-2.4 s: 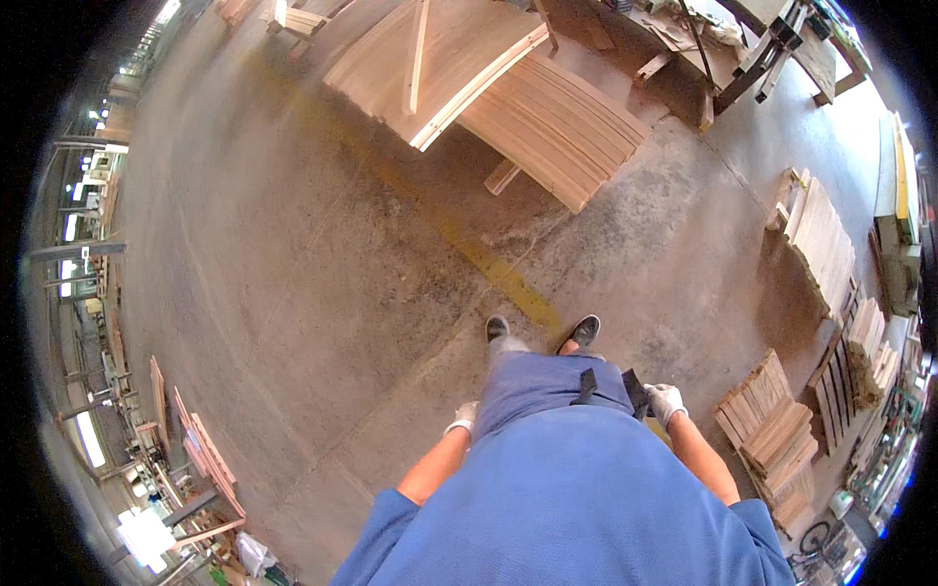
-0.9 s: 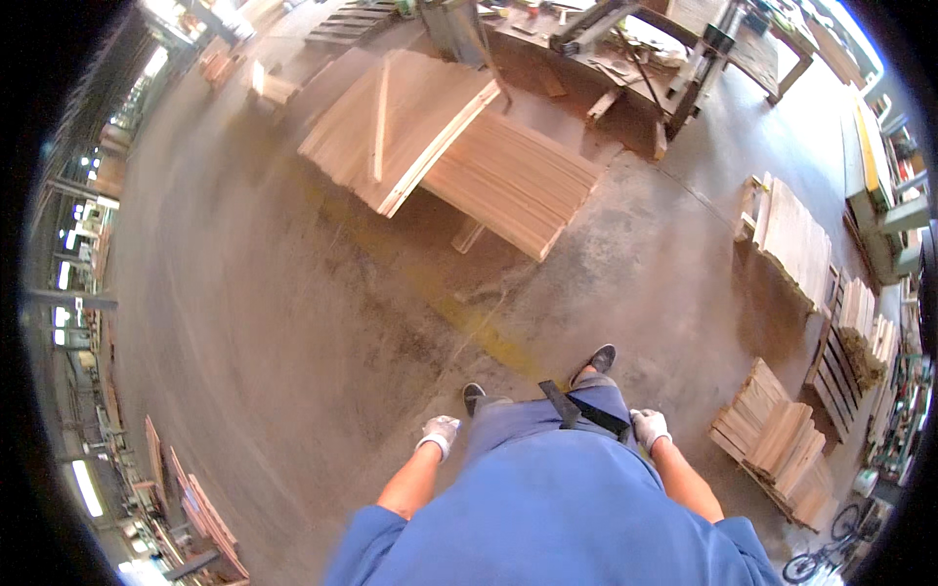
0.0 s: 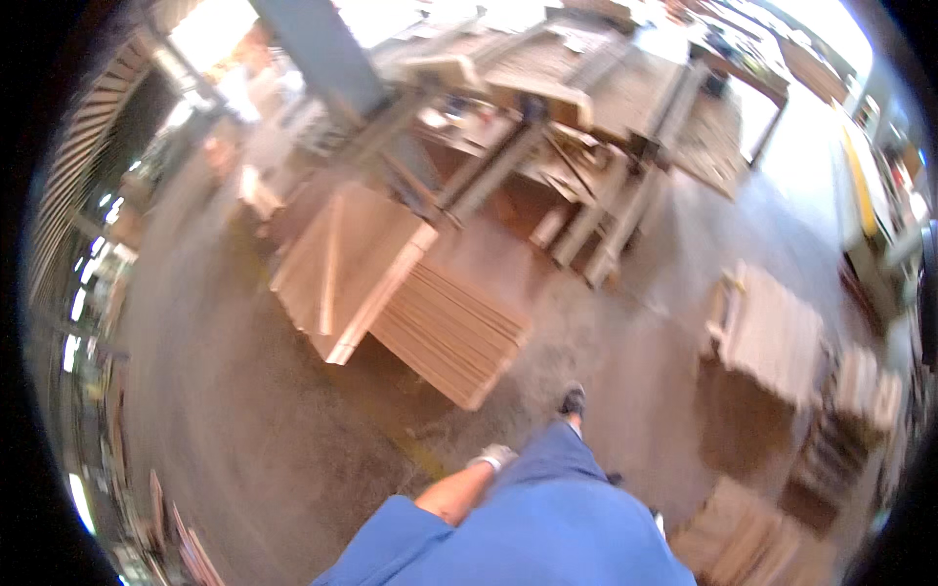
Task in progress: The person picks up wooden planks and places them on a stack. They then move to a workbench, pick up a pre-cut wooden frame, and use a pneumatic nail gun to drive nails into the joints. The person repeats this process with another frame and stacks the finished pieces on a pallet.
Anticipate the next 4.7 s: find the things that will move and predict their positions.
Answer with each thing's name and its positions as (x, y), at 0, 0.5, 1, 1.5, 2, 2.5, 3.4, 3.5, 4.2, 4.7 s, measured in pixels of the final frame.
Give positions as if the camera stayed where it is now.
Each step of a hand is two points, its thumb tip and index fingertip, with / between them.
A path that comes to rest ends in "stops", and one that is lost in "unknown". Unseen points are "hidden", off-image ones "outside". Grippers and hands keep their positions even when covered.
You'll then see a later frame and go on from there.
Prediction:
left hand: (520, 460)/(512, 458) (569, 359)/(562, 365) (603, 415)/(604, 423) (632, 364)/(627, 373) (620, 379)/(615, 388) (626, 381)/(625, 386) (617, 396)/(619, 402) (619, 394)/(621, 400) (622, 373)/(619, 379) (616, 353)/(608, 361)
right hand: (631, 505)/(633, 507) (702, 408)/(706, 406) (728, 222)/(730, 196) (710, 205)/(714, 183) (712, 199)/(716, 192) (720, 205)/(719, 189) (726, 206)/(723, 188) (726, 206)/(723, 188) (719, 204)/(719, 188) (719, 203)/(717, 188)

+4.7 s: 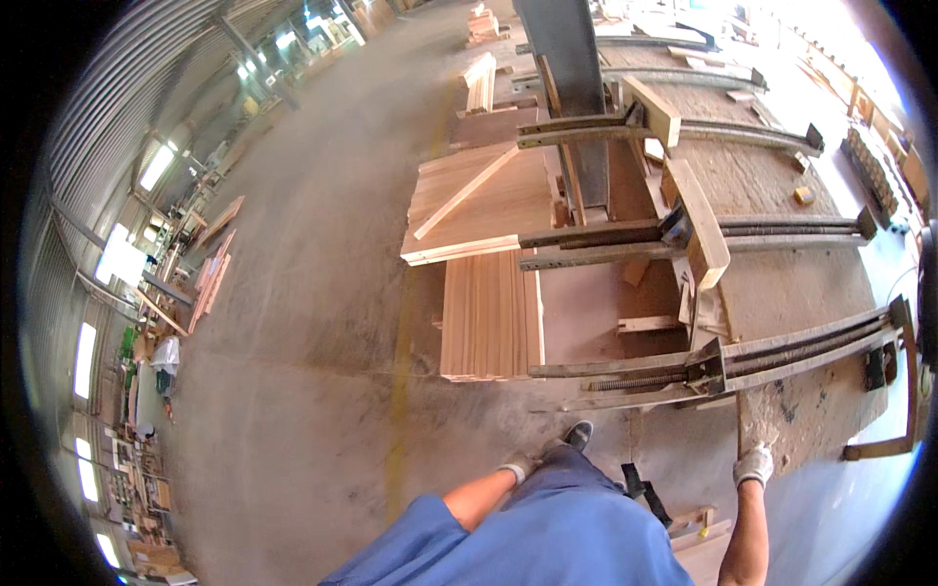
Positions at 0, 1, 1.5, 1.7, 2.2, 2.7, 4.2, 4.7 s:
right hand: (744, 461)/(759, 448) (728, 470)/(762, 443) stops

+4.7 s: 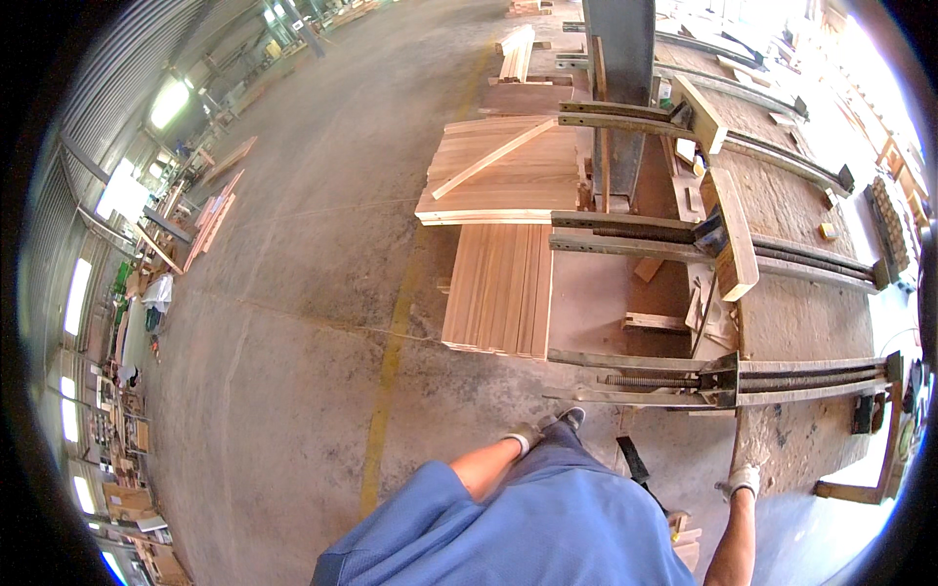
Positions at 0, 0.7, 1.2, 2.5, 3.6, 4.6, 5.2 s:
left hand: (546, 437)/(538, 435) (547, 437)/(539, 435) (545, 438)/(537, 434) (543, 439)/(536, 435) (551, 434)/(547, 433) (742, 529)/(741, 525) (802, 519)/(799, 514)
right hand: (713, 488)/(750, 468) (714, 489)/(752, 466) (715, 487)/(749, 470) (708, 488)/(751, 468) (612, 545)/(610, 548) outside outside

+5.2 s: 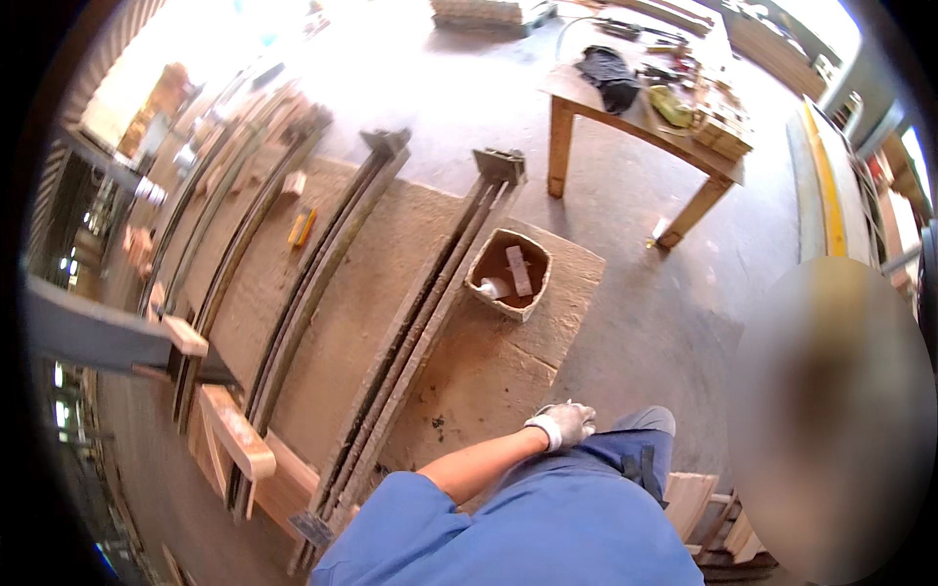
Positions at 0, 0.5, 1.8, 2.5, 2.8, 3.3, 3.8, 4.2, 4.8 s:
left hand: (592, 429)/(591, 419) (636, 358)/(628, 353) (607, 205)/(599, 209) (583, 135)/(577, 141) (548, 122)/(543, 127) (464, 108)/(462, 114) (472, 97)/(470, 103) (448, 110)/(449, 116) (466, 89)/(464, 96)
right hand: (647, 522)/(646, 527) (712, 400)/(713, 405) (638, 171)/(639, 177) (587, 99)/(586, 103) (562, 92)/(566, 88) (559, 105)/(575, 93) (555, 102)/(574, 99) (539, 44)/(549, 51) (540, 37)/(549, 44)

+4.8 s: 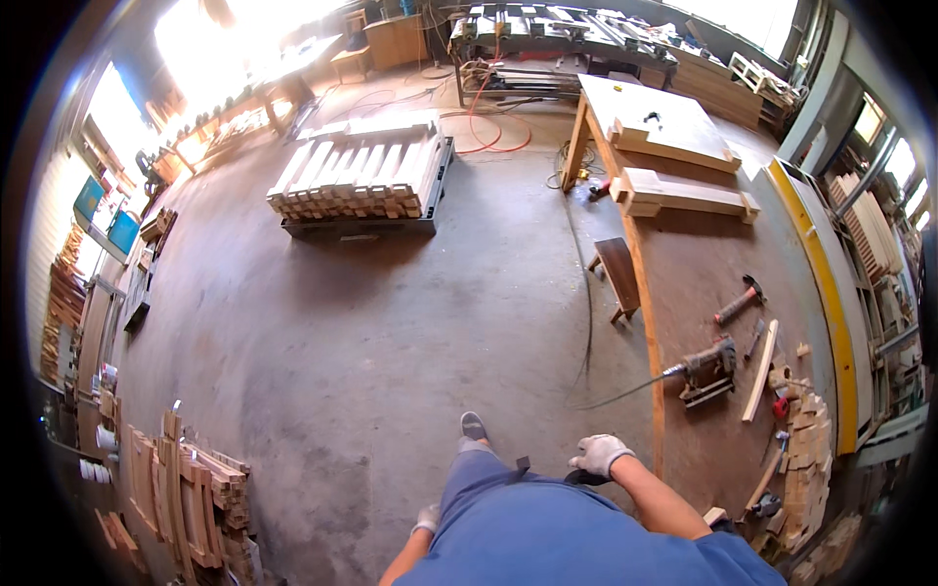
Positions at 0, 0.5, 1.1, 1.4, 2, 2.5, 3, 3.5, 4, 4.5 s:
metal pliers with dark handles: (652, 119) (652, 119) (652, 119) (652, 119) (652, 119) (652, 119) (652, 119) (652, 119) (645, 136) (661, 129)
left hand: (438, 507)/(438, 509) (398, 392)/(399, 396) (425, 346)/(423, 353) (445, 286)/(438, 293) (459, 187)/(457, 192) (551, 134)/(549, 139) (610, 119)/(615, 112) (637, 117)/(640, 115) (644, 134)/(642, 137) (656, 119)/(656, 126)
right hand: (569, 462)/(581, 453) (577, 425)/(587, 433) (569, 272)/(573, 282) (591, 180)/(601, 179) (636, 195)/(655, 194) (628, 194)/(651, 192) (631, 205)/(660, 204) (564, 181)/(584, 192) (528, 160)/(523, 181) (543, 160)/(537, 180)

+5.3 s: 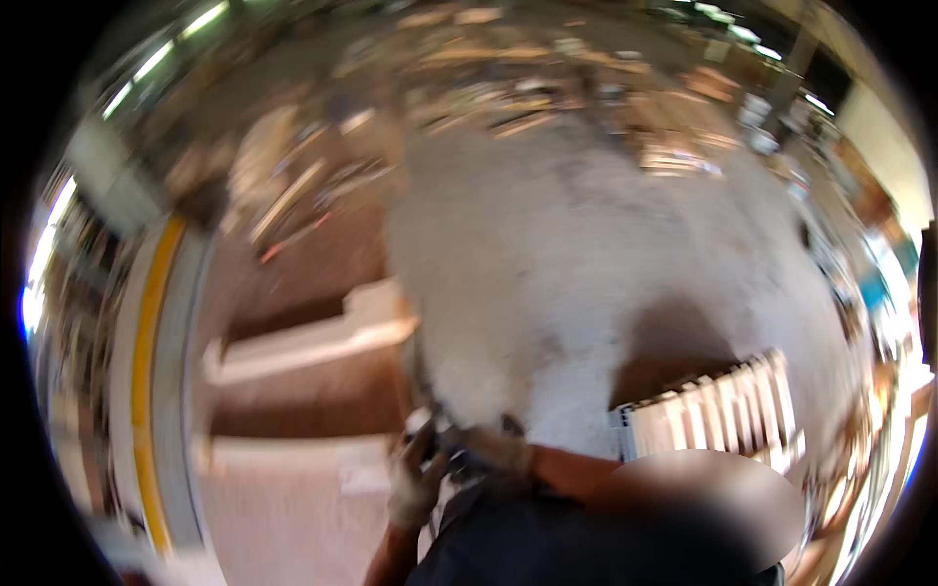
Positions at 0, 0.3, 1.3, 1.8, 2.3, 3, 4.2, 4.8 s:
metal pliers with dark handles: (444, 439) (482, 427) (474, 429) (467, 425) (472, 427) (484, 440) (469, 445) (476, 444)
wooden leg with block end: (305, 454) (292, 448) (327, 448) (325, 444) (325, 445) (325, 444) (320, 448) (315, 444)
left hand: (446, 453)/(439, 426) (404, 474)/(370, 446) (414, 459)/(398, 410) (415, 461)/(398, 411) (417, 461)/(398, 411) (417, 461)/(399, 409) (413, 464)/(394, 414) (418, 462)/(404, 416)
right hand: (447, 431)/(440, 451) (495, 447)/(494, 448) (496, 444)/(500, 435) (497, 436)/(506, 424) (492, 440)/(504, 432) (509, 451)/(514, 440) (491, 460)/(502, 448) (493, 459)/(502, 449)

